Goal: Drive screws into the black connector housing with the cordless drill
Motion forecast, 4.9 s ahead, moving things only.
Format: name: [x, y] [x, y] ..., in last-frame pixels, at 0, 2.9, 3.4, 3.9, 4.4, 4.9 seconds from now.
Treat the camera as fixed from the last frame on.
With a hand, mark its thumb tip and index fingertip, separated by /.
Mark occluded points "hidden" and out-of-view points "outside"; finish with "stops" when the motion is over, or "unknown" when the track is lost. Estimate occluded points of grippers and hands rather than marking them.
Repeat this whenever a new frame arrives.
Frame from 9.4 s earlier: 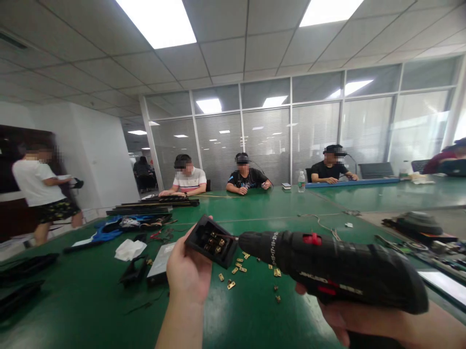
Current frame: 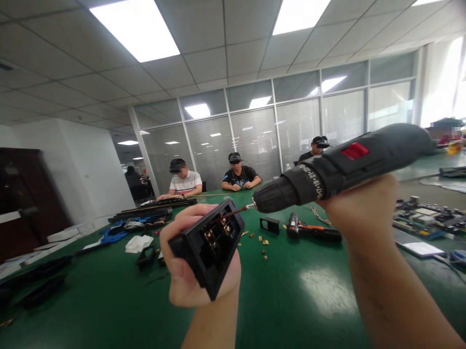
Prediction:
black connector housing: [211, 244] [210, 225] [211, 223] [208, 223] stops
black and red cordless drill: [349, 167] hidden [307, 182] [294, 186] stops
left hand: [179, 267]/[203, 228] [187, 223]/[203, 214] [188, 226]/[204, 213] [184, 227]/[200, 211] [185, 228]/[200, 213] [188, 226]/[200, 212]

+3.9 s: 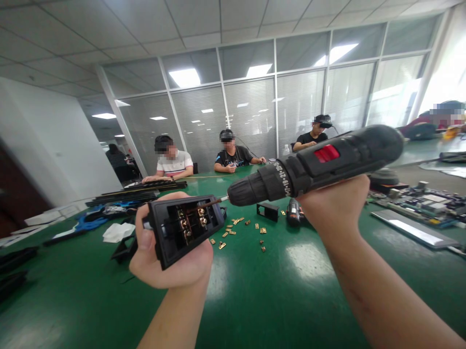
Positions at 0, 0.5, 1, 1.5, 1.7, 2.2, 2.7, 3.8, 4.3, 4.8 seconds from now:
black connector housing: [185, 227] [183, 229] [185, 226] [183, 230] [182, 233] [180, 234] [176, 239] [187, 238] [193, 248] [196, 257]
black and red cordless drill: [324, 167] [330, 165] [323, 167] [326, 169] [333, 170] [335, 171] [343, 172] hidden [380, 161] [357, 147]
left hand: [135, 240]/[170, 206] [134, 244]/[170, 210] [144, 237]/[171, 208] [156, 235]/[176, 211] [160, 242]/[177, 229] [159, 243]/[176, 226] [159, 245]/[172, 248] [164, 245]/[181, 222] [159, 257]/[186, 224] [170, 260]/[191, 231]
right hand: [290, 176]/[295, 173] [288, 177]/[296, 167] [288, 179]/[294, 173] [288, 178]/[292, 172] [289, 177]/[294, 167] [289, 174]/[299, 164] [291, 172]/[305, 158] unknown

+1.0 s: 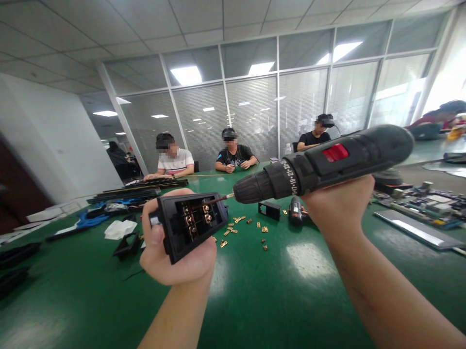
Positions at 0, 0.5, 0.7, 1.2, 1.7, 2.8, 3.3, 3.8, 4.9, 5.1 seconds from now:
black connector housing: [191, 222] [190, 227] [188, 229] [187, 230] [184, 235] [194, 235] [201, 244] [204, 253] hidden hidden
black and red cordless drill: [331, 165] [334, 166] [341, 167] [344, 169] [352, 170] hidden [396, 158] [370, 143] [286, 176] [284, 176]
left hand: [150, 233]/[176, 204] [162, 231]/[182, 207] [167, 237]/[183, 225] [166, 238]/[182, 222] [167, 241]/[179, 244] [171, 241]/[187, 218] [167, 253]/[193, 220] [178, 256]/[199, 227] unknown
right hand: [294, 177]/[300, 171] [294, 175]/[299, 170] [295, 175]/[300, 165] [295, 172]/[306, 162] [297, 170]/[312, 155] unknown

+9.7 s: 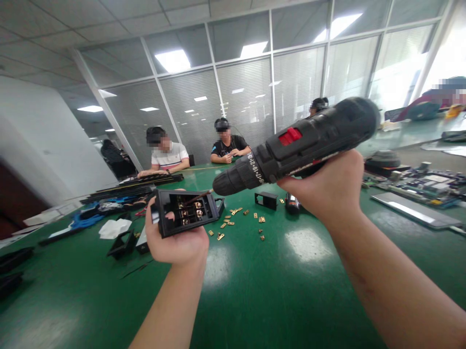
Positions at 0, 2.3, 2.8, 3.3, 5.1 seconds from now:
black connector housing: hidden hidden [203, 230] [202, 263] [191, 210]
black and red cordless drill: [304, 145] [314, 135] [351, 126] [401, 114] [285, 170]
right hand: [279, 172]/[288, 161] [285, 167]/[298, 149] [302, 153]/[315, 140] [315, 143]/[328, 143] [276, 173]/[283, 159]

